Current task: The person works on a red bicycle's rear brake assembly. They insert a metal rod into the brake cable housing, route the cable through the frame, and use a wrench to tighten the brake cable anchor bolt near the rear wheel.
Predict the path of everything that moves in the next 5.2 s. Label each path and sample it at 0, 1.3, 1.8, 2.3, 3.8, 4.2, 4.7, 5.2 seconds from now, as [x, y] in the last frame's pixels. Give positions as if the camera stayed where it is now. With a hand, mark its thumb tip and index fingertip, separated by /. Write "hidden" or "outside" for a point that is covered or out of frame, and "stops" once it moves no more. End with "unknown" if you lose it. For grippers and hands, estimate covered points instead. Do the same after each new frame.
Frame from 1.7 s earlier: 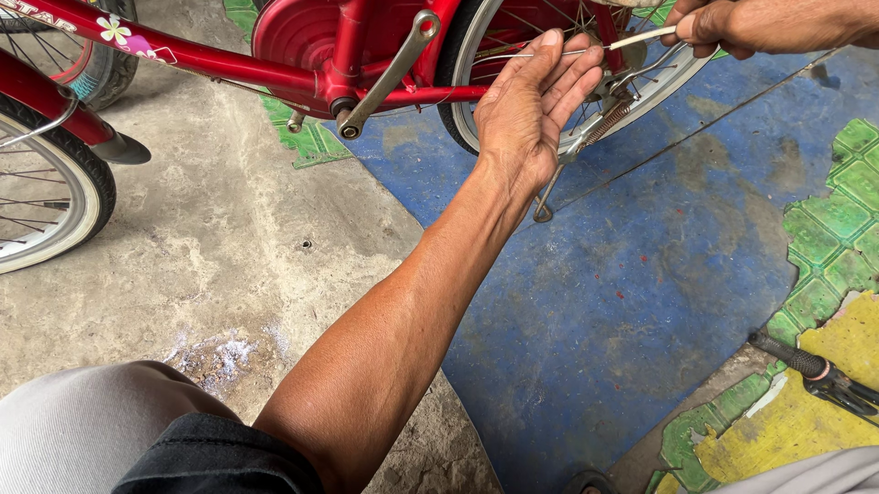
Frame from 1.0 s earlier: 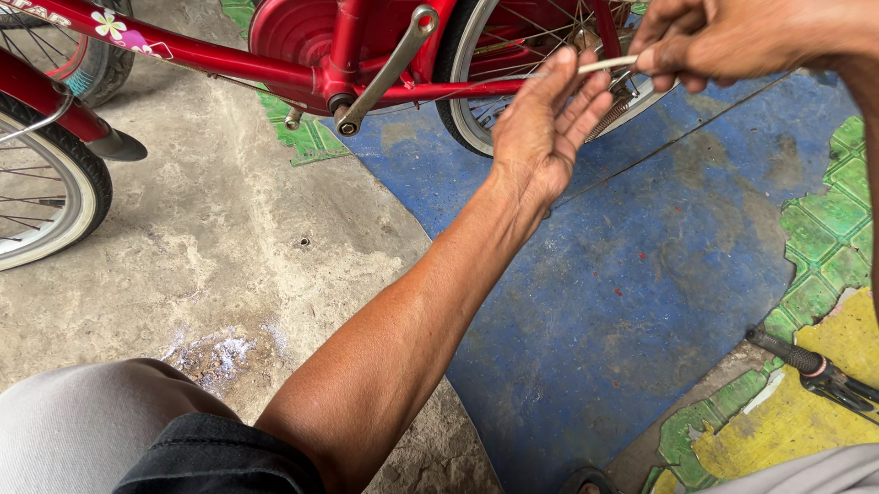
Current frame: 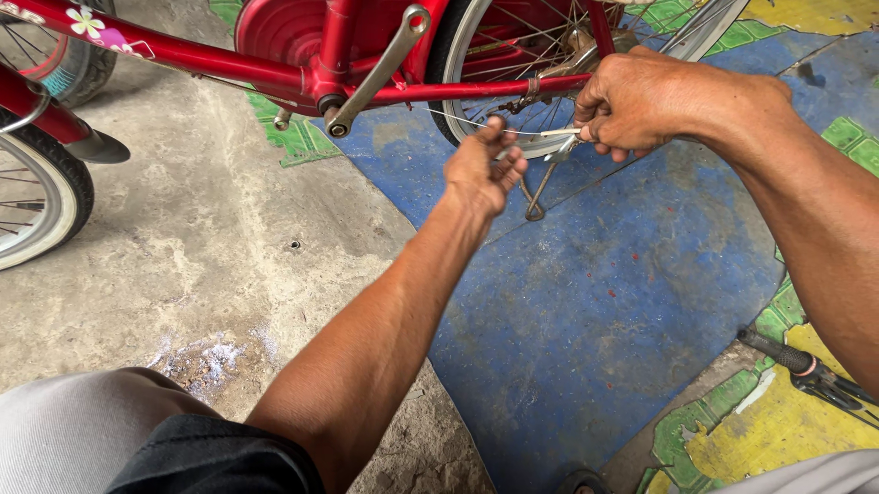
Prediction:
white brake cable housing: [570, 132] [633, 205] [562, 189] [536, 186] [475, 123] [455, 115] [453, 112] [475, 111]
thin steel brake wire: [474, 123] [433, 116] [435, 116] [423, 109] [412, 108] [403, 107] [236, 86] [237, 84]
left hand: [497, 120]/[507, 125] [453, 124]/[459, 127] [462, 122]/[467, 130] [444, 114]/[446, 122] [390, 106]/[379, 105] [388, 105]/[381, 105] [382, 104]/[384, 105] [382, 110]/[381, 108]
right hand: [588, 135]/[582, 129] [517, 142]/[507, 138] [494, 141]/[495, 143] [505, 158]/[504, 164] [488, 128]/[482, 124] [461, 120]/[458, 118] [457, 116]/[452, 113] [479, 122]/[477, 113]

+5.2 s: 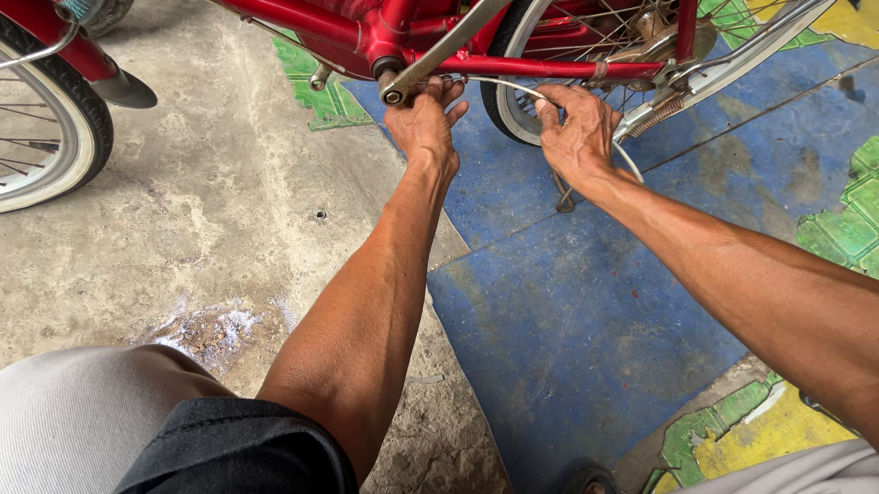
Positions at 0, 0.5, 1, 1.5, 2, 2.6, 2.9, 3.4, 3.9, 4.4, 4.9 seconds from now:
white brake cable housing: [536, 93] [529, 99] [514, 93] [543, 117] [561, 108] [545, 102] [532, 95] [512, 86] [486, 82] [470, 83] [459, 82]
left hand: [435, 82]/[433, 80] [425, 79]/[420, 76] [422, 81]/[418, 78] [473, 108]/[473, 108] [454, 78]/[453, 81] [422, 77]/[418, 74] [412, 77]/[410, 78] [383, 80]/[380, 80] [365, 75]/[374, 79] [355, 68]/[347, 66] [336, 65]/[334, 57]
right hand: [539, 106]/[536, 96] [531, 114]/[531, 99] [522, 101]/[513, 94] [558, 141]/[557, 140] [635, 161]/[628, 165] [634, 156]/[632, 153] [645, 157]/[633, 151] [599, 150]/[591, 139] [599, 110]/[592, 105] [576, 108]/[574, 106] [563, 111]/[562, 106]

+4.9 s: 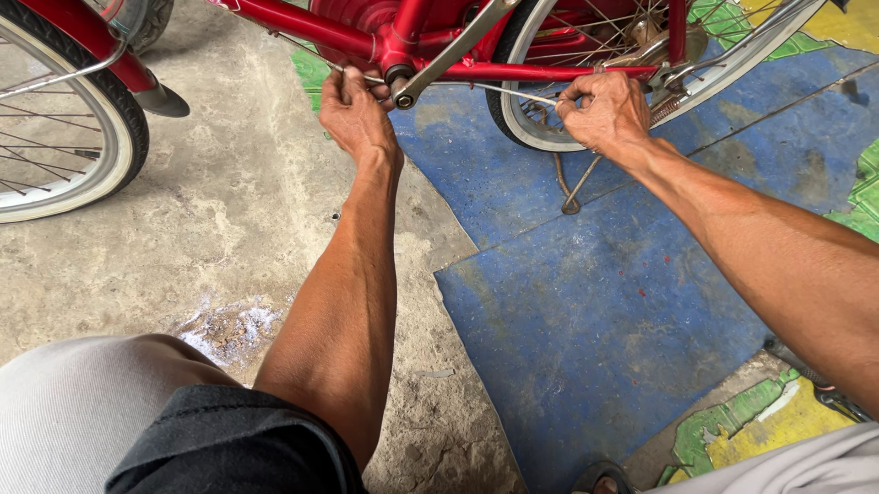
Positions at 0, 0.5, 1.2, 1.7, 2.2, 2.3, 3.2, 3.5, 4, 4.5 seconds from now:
white brake cable housing: [467, 85] [463, 84] [460, 84] [463, 85] [467, 85] [467, 85] [453, 84] [442, 89] [412, 107] [407, 132]
thin steel brake wire: [302, 47] [303, 47] [302, 50] [300, 48] [301, 48] [299, 48] [562, 95] [561, 98] [537, 93] [518, 93]
left hand: [353, 72]/[352, 64] [349, 69]/[351, 71] [340, 65]/[345, 65] [331, 66]/[338, 65] [332, 65]/[337, 65] [332, 65]/[339, 65] [332, 67]/[340, 69] [325, 71]/[333, 75] [317, 84]/[326, 88] [312, 90]/[316, 94]
right hand: [565, 111]/[564, 106] [565, 107]/[565, 101] [556, 107]/[555, 107] [549, 109]/[554, 110] [586, 125]/[598, 127] [600, 129]/[611, 133] [612, 118]/[600, 114] [582, 121]/[572, 117] [547, 110]/[537, 108] [512, 94]/[508, 90]

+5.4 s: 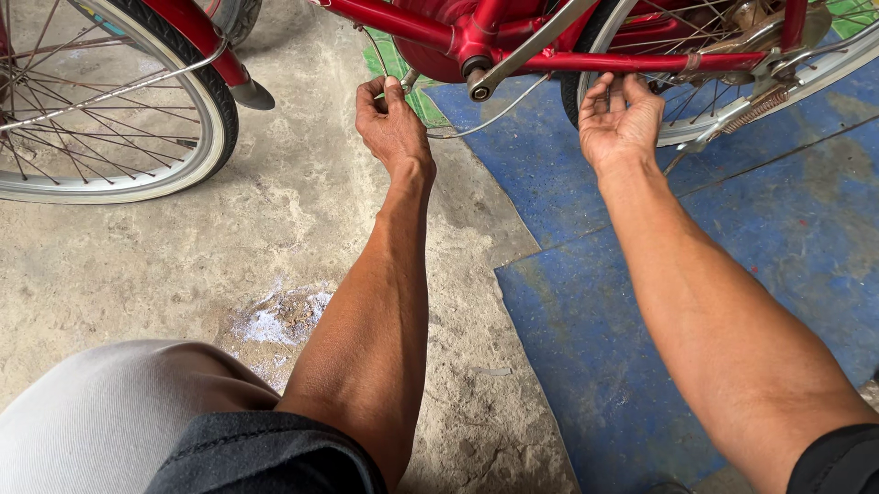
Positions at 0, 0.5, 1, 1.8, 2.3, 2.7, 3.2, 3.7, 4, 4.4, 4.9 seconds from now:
white brake cable housing: [481, 126] [482, 124] [479, 125] [478, 120] [474, 108] [472, 111] [471, 113] [470, 115] [474, 118] [482, 113] [485, 112]
thin steel brake wire: [611, 78] [612, 80] [604, 85] [618, 81] [609, 87] [605, 88] [600, 97] [614, 82] [610, 77] [630, 78] [654, 90]
left hand: [390, 82]/[395, 85] [391, 80]/[395, 85] [391, 83]/[395, 87] [418, 114]/[430, 122] [407, 110]/[416, 116] [410, 111]/[418, 117] [410, 110]/[419, 118] [411, 112]/[420, 118] [433, 121]/[437, 124] [446, 109]/[451, 114] [447, 113]/[453, 116]
right hand: [631, 72]/[628, 67] [621, 78]/[614, 74] [605, 91]/[602, 84] [646, 72]/[622, 76] [621, 89]/[609, 87] [609, 96]/[600, 90] [603, 103]/[595, 98] [618, 90]/[607, 82] [628, 74]/[600, 74] [659, 62]/[621, 72] [668, 97]/[656, 91]

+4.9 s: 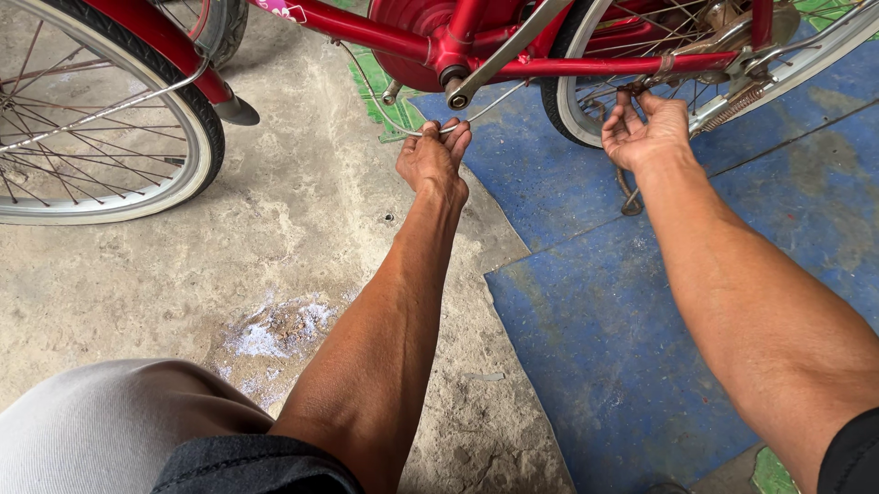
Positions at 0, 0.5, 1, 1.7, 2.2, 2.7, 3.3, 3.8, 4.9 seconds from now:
white brake cable housing: [467, 119] [467, 120] [477, 102] [500, 85] [492, 87] [501, 85] [495, 86] [491, 86] [498, 86]
thin steel brake wire: [632, 92] [636, 94] [661, 97] [679, 95] [664, 120] [669, 125] [627, 90] [610, 90] [666, 93]
left hand: [430, 122]/[435, 125] [430, 122]/[436, 126] [446, 103]/[451, 108] [484, 88]/[483, 89] [391, 60]/[398, 69] [407, 73]/[412, 78] [406, 74]/[412, 83] stops
right hand: [646, 98]/[634, 92] [647, 89]/[637, 89] [676, 95]/[656, 90] [709, 101]/[689, 91] [701, 103]/[675, 102] [707, 94]/[694, 105] [610, 97]/[601, 102] [603, 87]/[597, 85] [689, 93]/[669, 89]

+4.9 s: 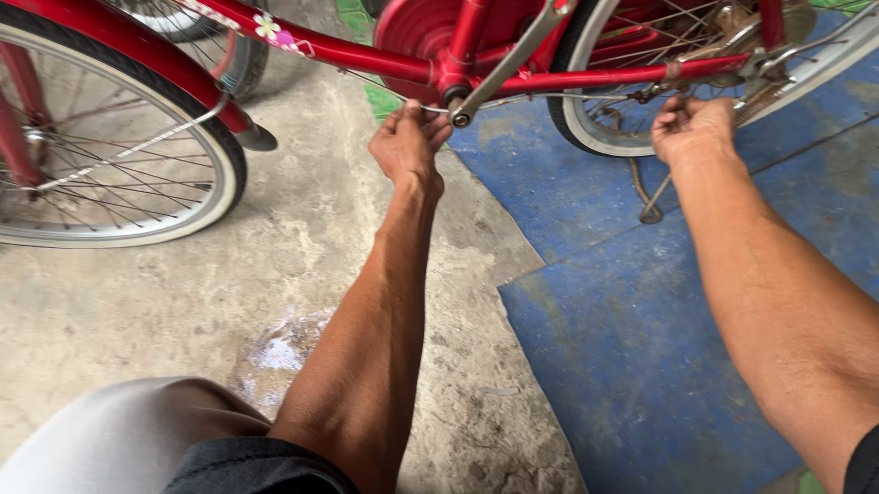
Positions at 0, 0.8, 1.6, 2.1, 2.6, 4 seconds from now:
white brake cable housing: [501, 102] [507, 100] [521, 98] stops
thin steel brake wire: [676, 99] [679, 105] [695, 96] [684, 97] [669, 105] [718, 82]
left hand: [410, 101]/[420, 106] [416, 101]/[424, 109] [524, 143]/[530, 156] [657, 134]/[642, 150] [708, 120]/[692, 134] [680, 88]/[687, 88]
right hand: [701, 98]/[679, 94] [697, 100]/[688, 96] [705, 99]/[691, 95] [710, 90]/[705, 89] stops

